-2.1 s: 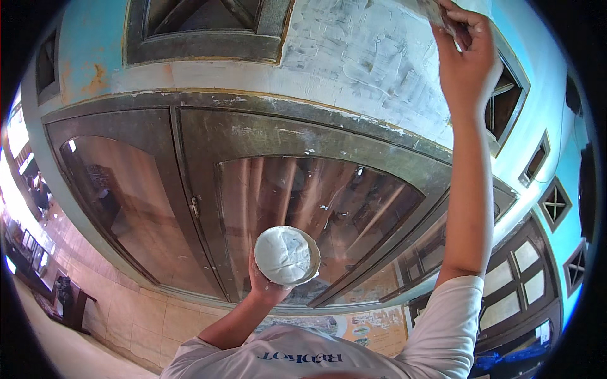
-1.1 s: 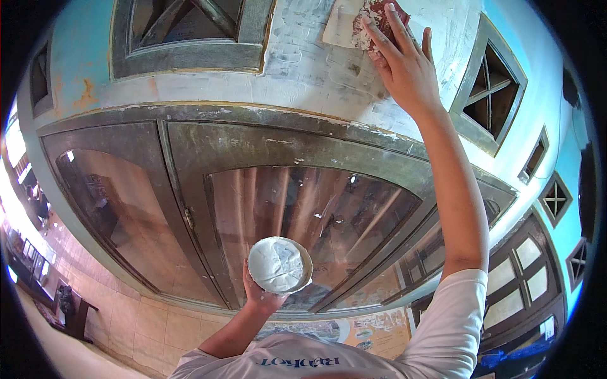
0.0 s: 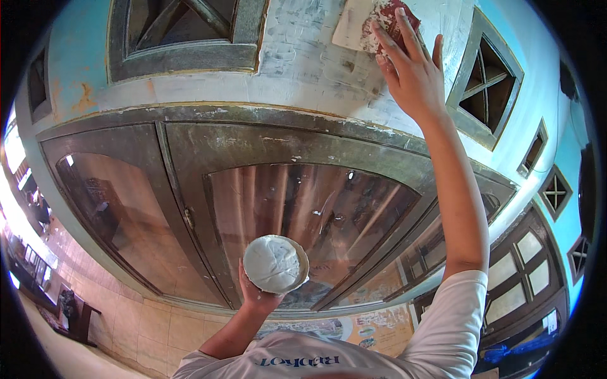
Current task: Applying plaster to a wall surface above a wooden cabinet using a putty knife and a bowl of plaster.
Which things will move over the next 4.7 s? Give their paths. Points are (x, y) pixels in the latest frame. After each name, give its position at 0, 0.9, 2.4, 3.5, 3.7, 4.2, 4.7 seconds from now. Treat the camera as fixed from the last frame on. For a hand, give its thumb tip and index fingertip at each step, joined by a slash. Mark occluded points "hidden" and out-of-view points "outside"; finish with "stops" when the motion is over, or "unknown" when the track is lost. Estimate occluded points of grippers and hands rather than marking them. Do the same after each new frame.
round bowl of white plaster: (276, 264) (280, 264) (294, 266) (299, 265) (301, 266) (313, 268) (315, 271)
red putty knife: (375, 27) (379, 30) (389, 56) (403, 88) (422, 99) (387, 103) (410, 126)
left hand: (240, 257)/(270, 244) (243, 254)/(276, 243) (258, 261)/(283, 247) (264, 265)/(292, 248) (270, 268)/(296, 249) (281, 268)/(307, 252) (285, 261)/(310, 250)
right hand: (380, 55)/(372, 22) (385, 57)/(378, 26) (389, 87)/(387, 59) (403, 120)/(400, 96) (420, 127)/(421, 104) (385, 137)/(385, 111) (407, 156)/(409, 133)

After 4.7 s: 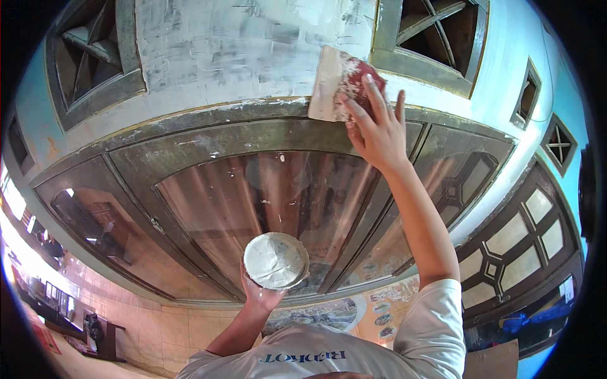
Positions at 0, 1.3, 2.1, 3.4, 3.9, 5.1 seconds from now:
round bowl of white plaster: (276, 262) (293, 261) (286, 264) (268, 261) (266, 258) (218, 217)
red putty knife: (344, 87) (385, 45) (277, 250) (263, 249) (256, 250) outside
left hand: (244, 255)/(268, 241) (260, 259)/(282, 242) (252, 258)/(280, 243) (234, 255)/(261, 239) (232, 253)/(258, 236) (175, 223)/(197, 196)
right hand: (351, 122)/(341, 96) (384, 75)/(378, 51) (297, 258)/(280, 249) (273, 255)/(266, 246) (271, 253)/(266, 245) outside

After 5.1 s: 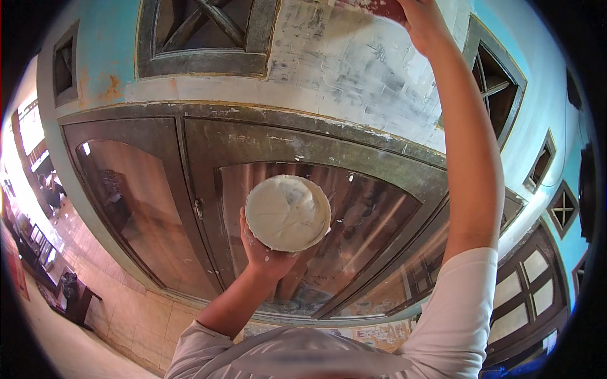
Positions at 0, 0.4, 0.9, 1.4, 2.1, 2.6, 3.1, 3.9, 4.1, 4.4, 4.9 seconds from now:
round bowl of white plaster: (287, 213) (284, 220) (279, 228) (284, 235) (288, 232) (285, 238) (277, 246) (284, 246) (279, 246) (277, 246) hidden
red putty knife: (375, 7) (374, 1) hidden hidden (328, 4) (333, 2) outside (325, 1) outside outside outside
right hand: outside outside outside outside (332, 14)/outside (326, 28)/(326, 9) outside (342, 13)/outside (352, 4)/outside outside outside

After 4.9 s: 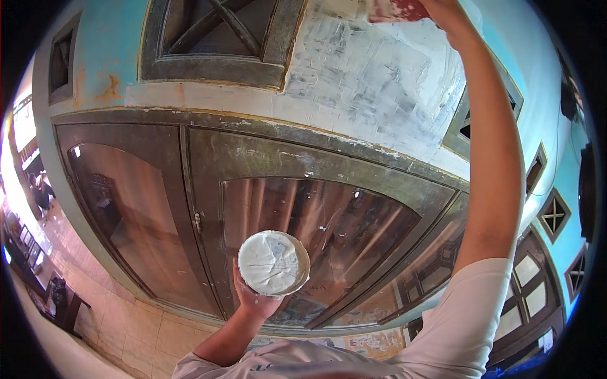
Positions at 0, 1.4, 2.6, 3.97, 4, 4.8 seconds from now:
round bowl of white plaster: hidden (284, 264) (306, 272) (311, 285) (311, 285) (301, 281)
red putty knife: (396, 9) (407, 19) (344, 269) (352, 264) (351, 264) (340, 269)
right hand: outside outside/(430, 2) (358, 258)/(352, 260) (358, 276)/(368, 280) (357, 277)/(367, 281) (353, 280)/(359, 278)

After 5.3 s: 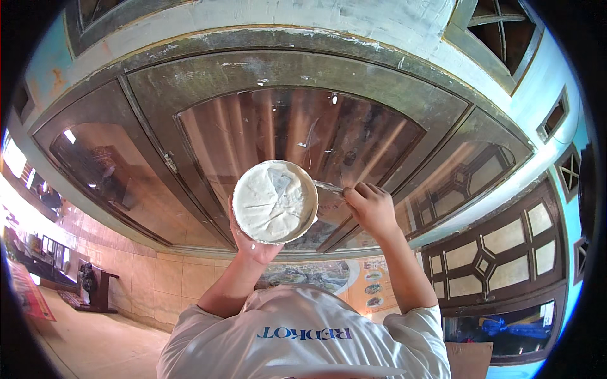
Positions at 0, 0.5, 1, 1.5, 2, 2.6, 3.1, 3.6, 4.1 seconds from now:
round bowl of white plaster: (275, 202) (290, 198) (275, 187) (279, 177) (279, 181) (272, 178) (252, 161) (241, 139) (230, 175)
red putty knife: (328, 187) (310, 179) (295, 157) (286, 163) (278, 162) (271, 158) (288, 131) outside hidden
left hand: (231, 197)/(262, 176) (246, 187)/(279, 167) (233, 177)/(265, 155) (233, 169)/(272, 148) (233, 171)/(268, 148) (224, 173)/(261, 149) (205, 162)/(235, 136) (186, 146)/(218, 114) (186, 181)/(213, 153)
right hand: (349, 201)/(351, 197) (316, 162)/(317, 149) (312, 145)/(306, 132) (314, 166)/(308, 143) (298, 156)/(282, 146) (286, 155)/(264, 117) (311, 133)/(312, 116) (353, 1)/outside unknown

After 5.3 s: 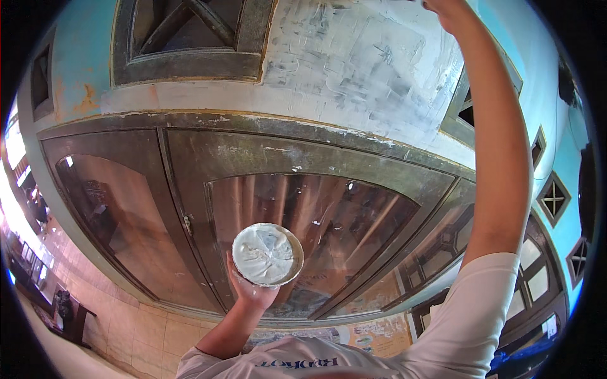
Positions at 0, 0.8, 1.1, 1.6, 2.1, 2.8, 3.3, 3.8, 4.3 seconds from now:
round bowl of white plaster: (267, 255) (270, 256) (269, 258) (263, 262) (267, 260) (270, 258) (267, 259) (273, 260) (275, 265)
red putty knife: hidden hidden (381, 4) outside outside outside outside outside outside
left hand: (229, 251)/(257, 233) (230, 250)/(259, 234) (228, 252)/(258, 235) (224, 257)/(252, 240) (227, 258)/(256, 240) (229, 259)/(256, 238) (228, 258)/(255, 237) (230, 258)/(258, 238) (234, 263)/(263, 244)

